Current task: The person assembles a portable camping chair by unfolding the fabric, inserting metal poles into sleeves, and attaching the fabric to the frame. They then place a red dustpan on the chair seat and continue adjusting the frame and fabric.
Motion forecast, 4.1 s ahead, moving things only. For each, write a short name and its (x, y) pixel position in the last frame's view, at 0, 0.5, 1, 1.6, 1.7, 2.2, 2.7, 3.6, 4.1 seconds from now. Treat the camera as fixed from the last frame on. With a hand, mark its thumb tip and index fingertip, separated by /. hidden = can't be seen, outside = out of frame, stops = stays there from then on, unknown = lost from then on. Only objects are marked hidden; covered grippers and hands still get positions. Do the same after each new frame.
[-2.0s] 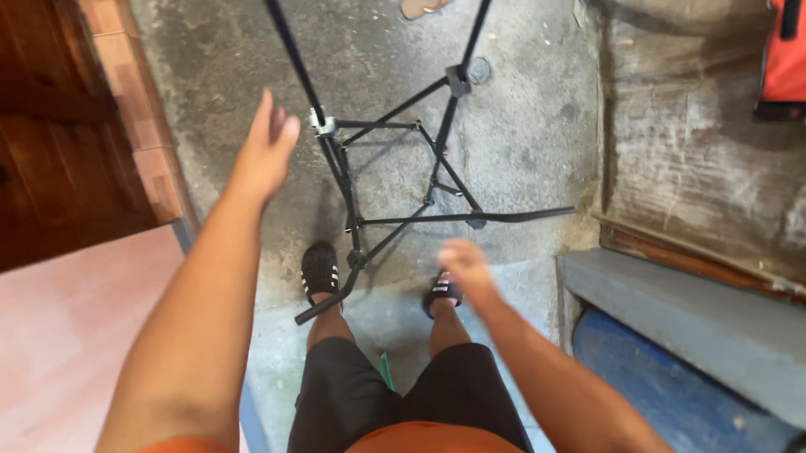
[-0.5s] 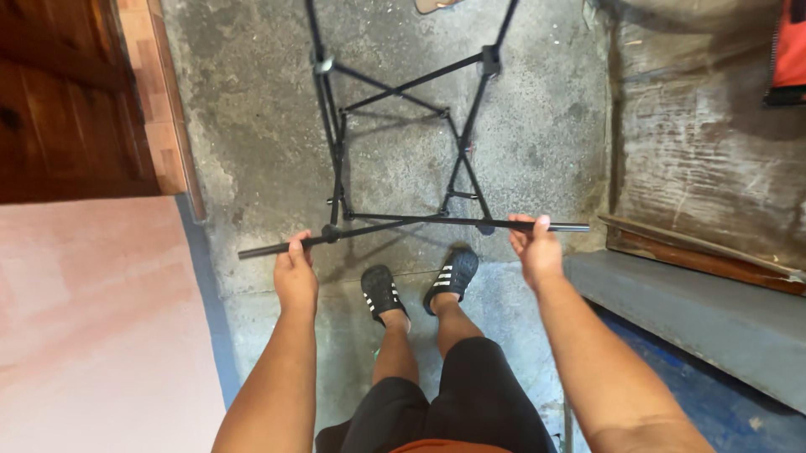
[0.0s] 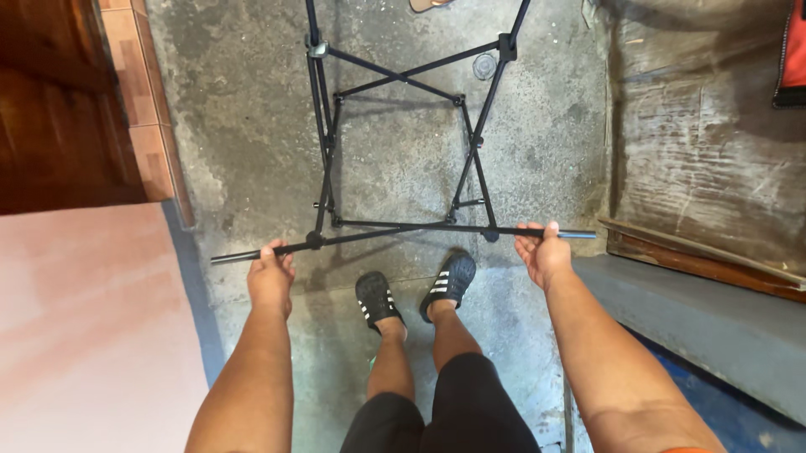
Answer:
black metal folding chair frame: (403, 151) (412, 140) (435, 129) stops
left hand: (266, 248)/(279, 241) (268, 241)/(281, 236) (330, 258)/(282, 245) (314, 269)/(284, 249) (318, 273)/(295, 251) (403, 419)/(393, 351) unknown
right hand: (554, 225)/(529, 225) (563, 228)/(541, 229) (517, 263)/(563, 247) (515, 271)/(555, 239) (520, 272)/(552, 246) (551, 403)/(593, 350) outside outside unknown

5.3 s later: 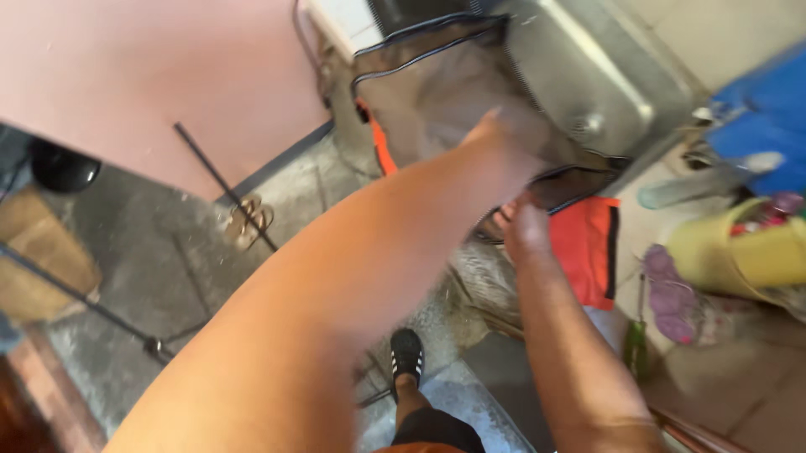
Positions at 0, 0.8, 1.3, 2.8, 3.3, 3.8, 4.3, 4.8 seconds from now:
brown and orange chair seat fabric: (453, 120) (484, 126) (437, 133) (191, 396) (251, 418) outside outside outside
left hand: (498, 181)/(520, 146) (428, 263)/(452, 201) (250, 186)/(250, 112) outside outside outside outside outside
right hand: (511, 192)/(505, 190) (540, 122)/(551, 101) (399, 191)/(386, 168) outside (305, 393)/(287, 389) (340, 410)/(335, 396) outside/(339, 443) outside

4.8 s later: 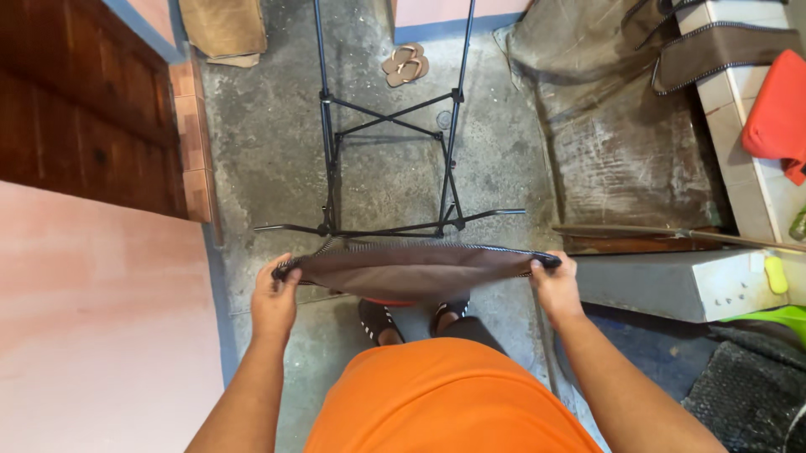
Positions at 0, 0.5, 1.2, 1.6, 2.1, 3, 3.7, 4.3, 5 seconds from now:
brown and orange chair seat fabric: (413, 273) (393, 207) (433, 96) (447, 58) (431, 96) (401, 150) (392, 68) (379, 20) outside
left hand: (298, 270)/(290, 261) (257, 176)/(252, 167) (274, 46)/(274, 43) (304, 7)/(304, 10) (337, 133)/(332, 132) (326, 189)/(330, 186) (307, 57)/(302, 56) (310, 1)/(306, 3) outside
right hand: (531, 263)/(538, 257) (570, 155)/(582, 146) (606, 52)/(606, 44) outside (529, 75)/(524, 68) (492, 160)/(486, 157) (470, 45)/(473, 42) (450, 0)/outside outside

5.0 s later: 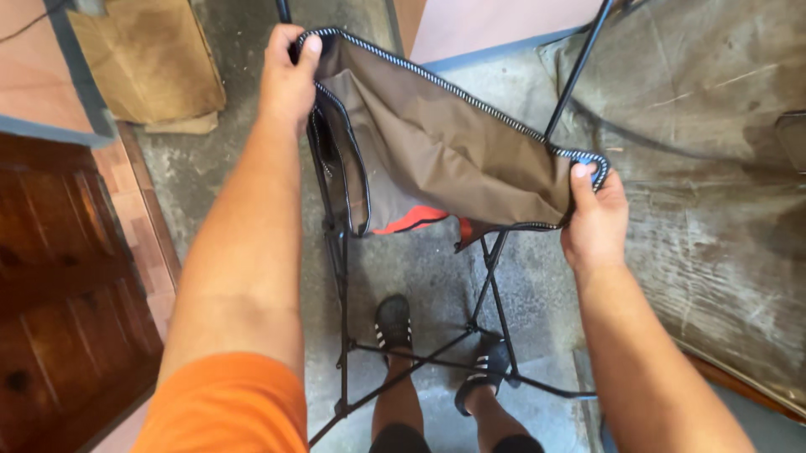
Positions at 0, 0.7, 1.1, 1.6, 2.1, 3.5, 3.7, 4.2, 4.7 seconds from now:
black metal folding chair frame: (413, 283) (408, 301) (408, 309) (406, 333) (405, 344) (407, 322) (407, 319) (396, 322) (396, 322)
brown and orange chair seat fabric: (428, 157) (440, 164) (446, 203) (458, 320) (462, 383) (449, 316) (446, 314) (471, 431) outside
left hand: (317, 47)/(307, 45) (313, 99)/(302, 99) (304, 167)/(288, 166) (337, 320)/(318, 316) (357, 435)/(338, 431) (368, 292)/(350, 282) (361, 282)/(342, 270) outside outside
right hand: (583, 166)/(582, 163) (588, 90)/(585, 85) (600, 133)/(601, 118) (594, 239)/(597, 221) (595, 316)/(600, 293) (542, 264)/(548, 242) (542, 275)/(545, 270) outside outside

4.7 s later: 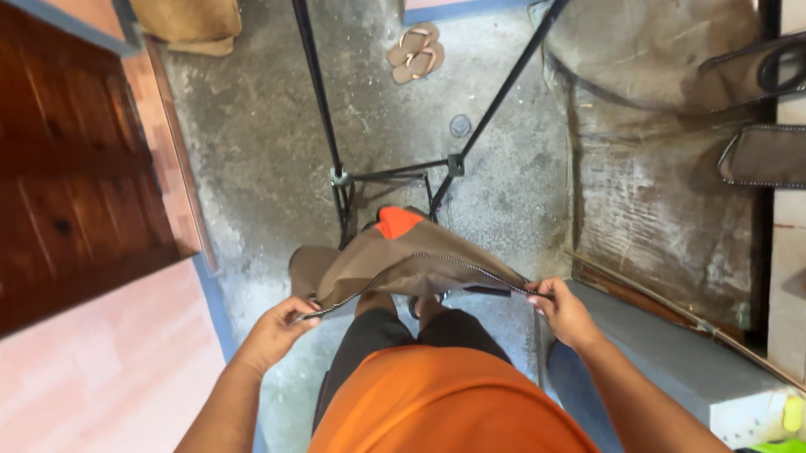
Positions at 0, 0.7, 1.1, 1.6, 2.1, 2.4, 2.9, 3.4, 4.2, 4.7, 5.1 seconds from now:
brown and orange chair seat fabric: (409, 258) (381, 184) (382, 86) (374, 19) (370, 3) (375, 5) (376, 6) (384, 3) outside (384, 5) (381, 53)
left hand: (315, 321)/(309, 316) (230, 177)/(223, 169) (227, 25)/(228, 21) outside outside outside outside outside outside outside (271, 6)/(273, 23)
right hand: (530, 295)/(538, 292) (558, 135)/(566, 127) (573, 36)/(574, 28) outside outside outside outside outside outside outside outside

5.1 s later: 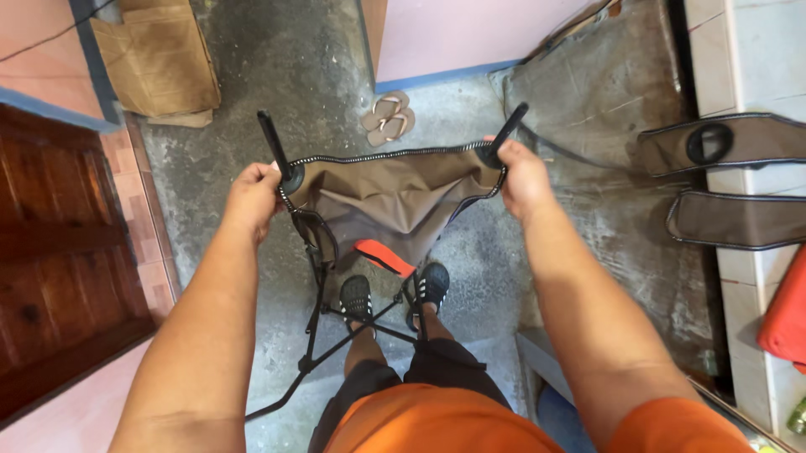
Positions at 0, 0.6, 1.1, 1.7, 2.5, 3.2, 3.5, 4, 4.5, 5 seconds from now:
brown and orange chair seat fabric: (388, 201) (403, 193) (414, 200) (397, 236) (400, 265) (404, 265) (401, 256) (376, 299) (404, 400) (383, 427)
left hand: (277, 160)/(279, 175) (320, 206)/(309, 206) (369, 213)/(342, 212) (375, 258)/(365, 250) (374, 314)/(364, 331) (394, 306)/(389, 316) (377, 294)/(379, 298) (310, 332)/(307, 315) outside/(335, 448) outside
right hand: (502, 142)/(487, 139) (471, 194)/(475, 186) (463, 217)/(469, 205) (451, 241)/(464, 232) (474, 261)/(483, 258) (470, 240)/(459, 241) (428, 282)/(423, 279) (433, 315)/(441, 283) (478, 425)/(468, 397) outside/(470, 446)

